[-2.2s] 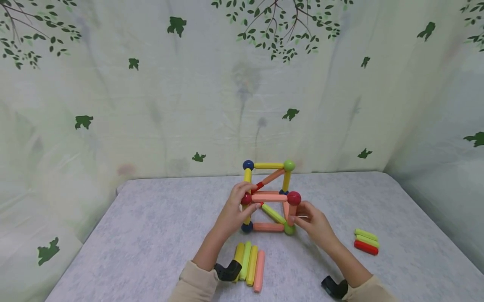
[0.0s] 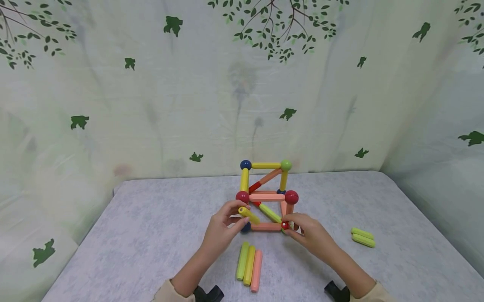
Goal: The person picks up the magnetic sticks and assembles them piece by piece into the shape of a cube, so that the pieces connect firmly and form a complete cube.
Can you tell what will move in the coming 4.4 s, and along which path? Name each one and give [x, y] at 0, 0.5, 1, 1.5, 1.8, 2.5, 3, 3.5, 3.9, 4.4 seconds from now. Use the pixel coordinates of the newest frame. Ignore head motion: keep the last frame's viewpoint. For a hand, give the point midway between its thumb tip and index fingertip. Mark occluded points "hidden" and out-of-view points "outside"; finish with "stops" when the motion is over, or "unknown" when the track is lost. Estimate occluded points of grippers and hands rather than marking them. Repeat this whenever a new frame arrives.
long yellow magnetic stick: [249, 216] [260, 212] [265, 219] [265, 218] [261, 212] [262, 210] [262, 210] [255, 204] [252, 201] hidden
short red magnetic stick: [287, 226] [278, 224] [281, 223] [281, 223] [279, 219] [277, 219] [279, 221] [270, 220] [262, 218] [261, 217]
left hand: [241, 212] [251, 210] [256, 217] [250, 209] [247, 202] [245, 200] [242, 197] [236, 186] [233, 177] [265, 200]
right hand: [276, 227] [267, 227] [266, 225] [262, 222] [260, 218] [261, 215] [283, 198] [273, 204] [265, 205] [292, 177]

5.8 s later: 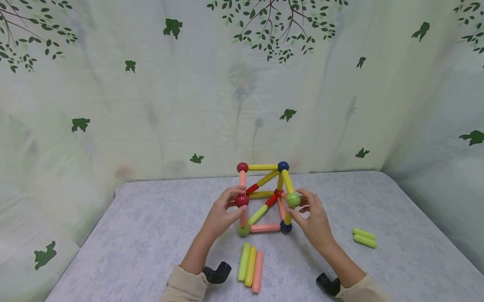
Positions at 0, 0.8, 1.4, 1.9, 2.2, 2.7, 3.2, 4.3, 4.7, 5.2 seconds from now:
long pink magnetic stick: [258, 272] [257, 273] [261, 233] [269, 202] stops
long lime green magnetic stick: [244, 262] [244, 262] [244, 262] [244, 262] [244, 262] [244, 262] [242, 261] [245, 220] [253, 222] [263, 223]
short lime green magnetic stick: [365, 241] [365, 241] [365, 241] [365, 241] [365, 241] [365, 241] [364, 239] [286, 227] [277, 226] [278, 224]
left hand: [239, 200] [239, 200] [240, 200] [239, 200] [240, 200] [231, 205] [242, 251] [235, 217] [243, 220] [255, 223]
right hand: [285, 201] [252, 269] [257, 235] [265, 205] [260, 203] [299, 208] [346, 236] [276, 228] [267, 228] [262, 225]

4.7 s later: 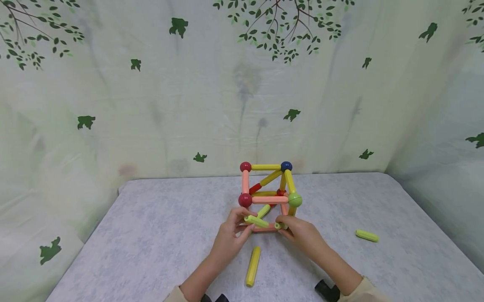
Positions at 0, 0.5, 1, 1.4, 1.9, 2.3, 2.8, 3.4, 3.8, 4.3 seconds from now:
long lime green magnetic stick: [257, 221] [266, 223] [261, 230] [265, 228] [266, 220] [262, 213] stops
left hand: [247, 219] [259, 223] [259, 227] [264, 227] [253, 216] [245, 204] [244, 204] [246, 232] [253, 259] [250, 250]
right hand: [270, 227] [265, 225] [265, 227] [263, 226] [262, 224] [260, 219] [261, 216] [298, 226] [340, 224] [346, 229]

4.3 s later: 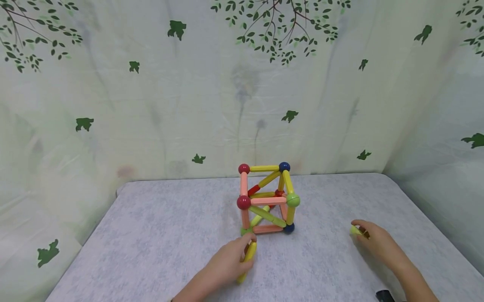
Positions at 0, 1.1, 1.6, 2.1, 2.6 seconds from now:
long yellow magnetic stick: [247, 261] [254, 178] [270, 170] [266, 167] [260, 172]
short lime green magnetic stick: [358, 232] [287, 186] [286, 189] [286, 186] [277, 187]
left hand: [249, 251] [246, 171] [260, 162] [253, 160] [243, 168]
right hand: [344, 229] [277, 183] [272, 187] [264, 174] [253, 174]

